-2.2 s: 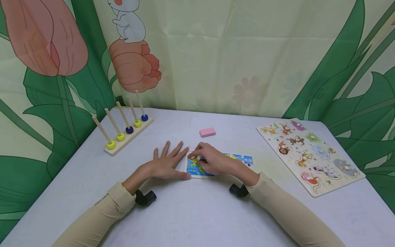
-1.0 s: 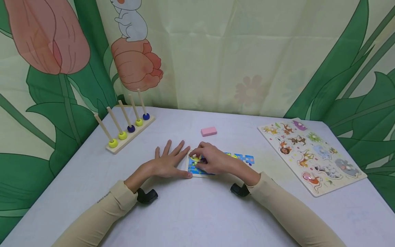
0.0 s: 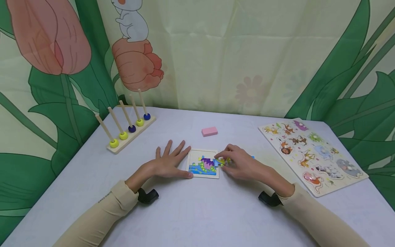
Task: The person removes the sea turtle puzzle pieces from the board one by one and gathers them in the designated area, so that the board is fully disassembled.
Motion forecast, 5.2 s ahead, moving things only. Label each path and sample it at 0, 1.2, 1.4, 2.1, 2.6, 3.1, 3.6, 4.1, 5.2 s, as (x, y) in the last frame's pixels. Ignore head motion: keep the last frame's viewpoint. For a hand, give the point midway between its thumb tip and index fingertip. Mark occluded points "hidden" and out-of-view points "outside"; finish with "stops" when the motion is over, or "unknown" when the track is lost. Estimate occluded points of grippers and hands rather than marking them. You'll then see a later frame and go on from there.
right hand: (220, 165) (231, 169) (231, 169) (230, 169) (226, 167) (210, 162) (206, 161) stops

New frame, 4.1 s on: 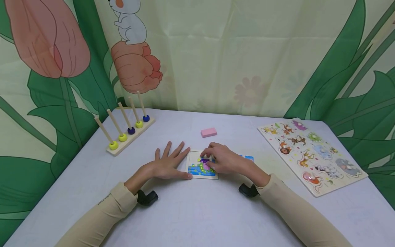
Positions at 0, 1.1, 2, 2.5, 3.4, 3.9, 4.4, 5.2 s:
purple, pink and yellow jigsaw piece: (203, 164) (204, 163) (204, 162) (204, 162) (220, 164) (231, 166) (239, 167) (238, 167)
right hand: (205, 163) (205, 163) (204, 164) (204, 163) (220, 166) (234, 168) (242, 170) (242, 169)

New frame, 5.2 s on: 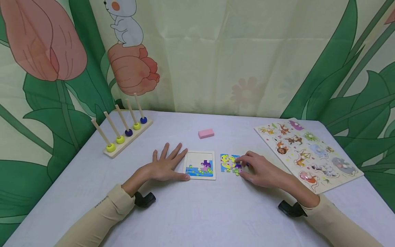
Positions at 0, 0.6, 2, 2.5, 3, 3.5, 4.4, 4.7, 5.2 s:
purple and blue jigsaw piece: (208, 165) (208, 165) (207, 165) (207, 164) (208, 164) (210, 164) (229, 166) (238, 167) (244, 168)
right hand: (239, 169) (236, 169) (206, 168) (206, 167) (208, 167) (210, 167) (230, 168) (238, 171) (247, 171)

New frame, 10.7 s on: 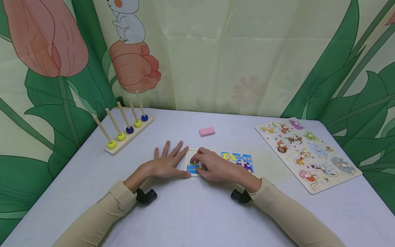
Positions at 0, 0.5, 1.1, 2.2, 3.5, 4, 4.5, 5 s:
blue corner jigsaw piece: (192, 169) (192, 169) (193, 168) (212, 169) (227, 176) (227, 176) (226, 174) hidden
right hand: (195, 169) (194, 169) (194, 169) (215, 170) (231, 178) (230, 178) (223, 174) (208, 173)

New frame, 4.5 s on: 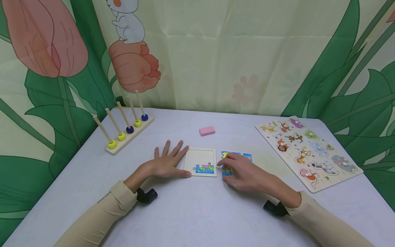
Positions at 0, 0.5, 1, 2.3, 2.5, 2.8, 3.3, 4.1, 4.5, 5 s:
blue, green and pink jigsaw piece: (200, 169) (200, 169) (200, 169) (200, 169) (200, 170) (200, 169) (200, 169) (200, 169) (204, 168) (220, 171)
right hand: (223, 173) (208, 172) (203, 169) (202, 171) (203, 170) (203, 170) (200, 171) (201, 171) (205, 170) (221, 173)

